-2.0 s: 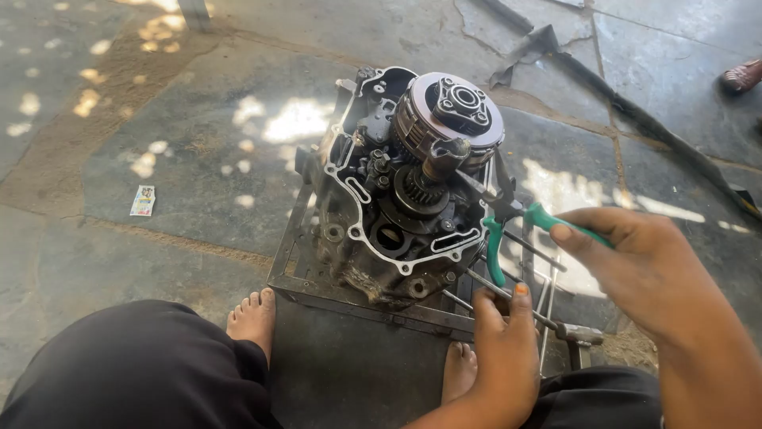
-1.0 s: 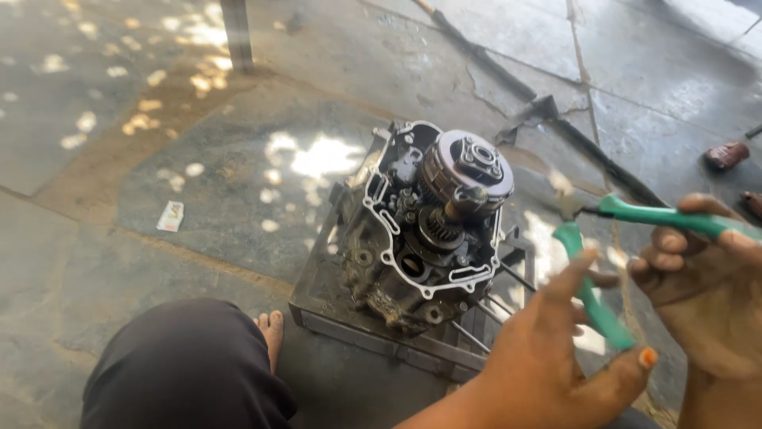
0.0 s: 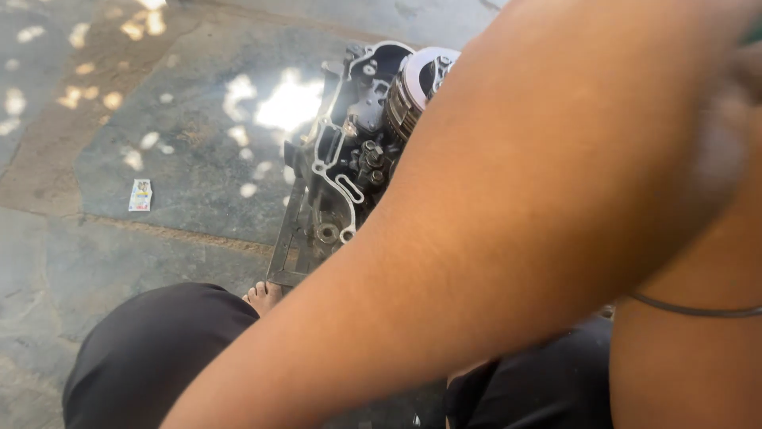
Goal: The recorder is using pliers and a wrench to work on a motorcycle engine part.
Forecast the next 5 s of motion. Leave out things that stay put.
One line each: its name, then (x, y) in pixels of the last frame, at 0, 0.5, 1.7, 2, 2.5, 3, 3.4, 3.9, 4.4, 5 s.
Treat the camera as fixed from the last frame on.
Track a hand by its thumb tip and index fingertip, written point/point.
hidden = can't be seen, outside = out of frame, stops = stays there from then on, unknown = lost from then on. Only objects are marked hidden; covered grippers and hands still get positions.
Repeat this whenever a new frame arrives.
green-handled pliers: (752, 33) (661, 19) (604, 11) (582, 18) (584, 15) outside (672, 74) (574, 109) (548, 121) (684, 238)
dark metal socket: hidden hidden hidden hidden hidden hidden (459, 140) (449, 159) (432, 167) (511, 224)
left hand: (721, 71)/(709, 71) (695, 58)/(684, 43) (648, 83)/outside (757, 175)/outside (724, 122)/outside unknown
right hand: (677, 0)/(647, 34) outside (732, 50)/outside outside outside outside outside outside/(613, 16) outside outside/(752, 194)

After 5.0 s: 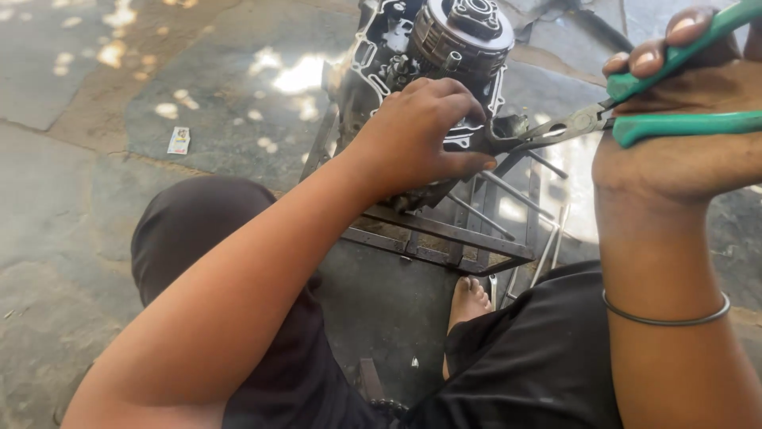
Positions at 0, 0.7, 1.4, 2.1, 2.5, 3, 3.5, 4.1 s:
green-handled pliers: (629, 110) (653, 222) (575, 254) (595, 278) (572, 295) (596, 294) (513, 314) (510, 298)
dark metal socket: (500, 135) (493, 217) (469, 267) (470, 275) (464, 281) (449, 271) (453, 297) (448, 278)
left hand: (487, 173)/(476, 120) (483, 248)/(487, 174) (458, 289)/(459, 247) (466, 295)/(461, 248) (460, 295)/(454, 249) (440, 296)/(445, 252) (448, 324)/(451, 272) (446, 303)/(449, 258)
right hand: outside/(673, 63) outside (748, 235)/(657, 181) outside/(722, 231) (737, 312)/(686, 294) (749, 332)/(713, 295) (618, 322)/(565, 313) (631, 294)/(569, 288)

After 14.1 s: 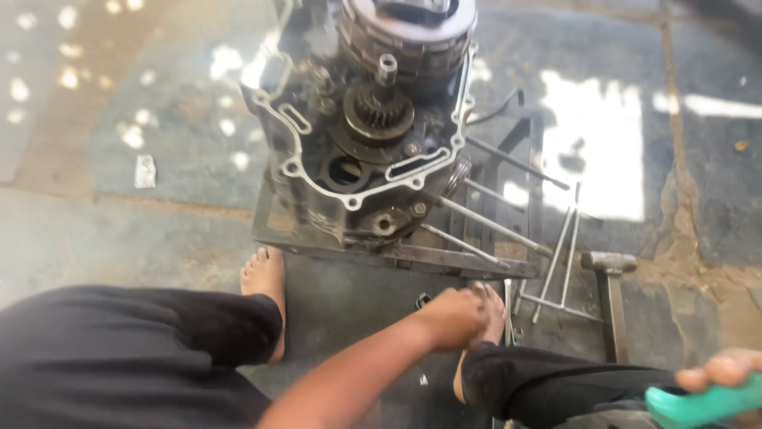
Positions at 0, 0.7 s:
green-handled pliers: (697, 405) (518, 318)
left hand: (471, 338)/(475, 324) (355, 84)/(353, 32)
right hand: outside (640, 288)/(556, 329)

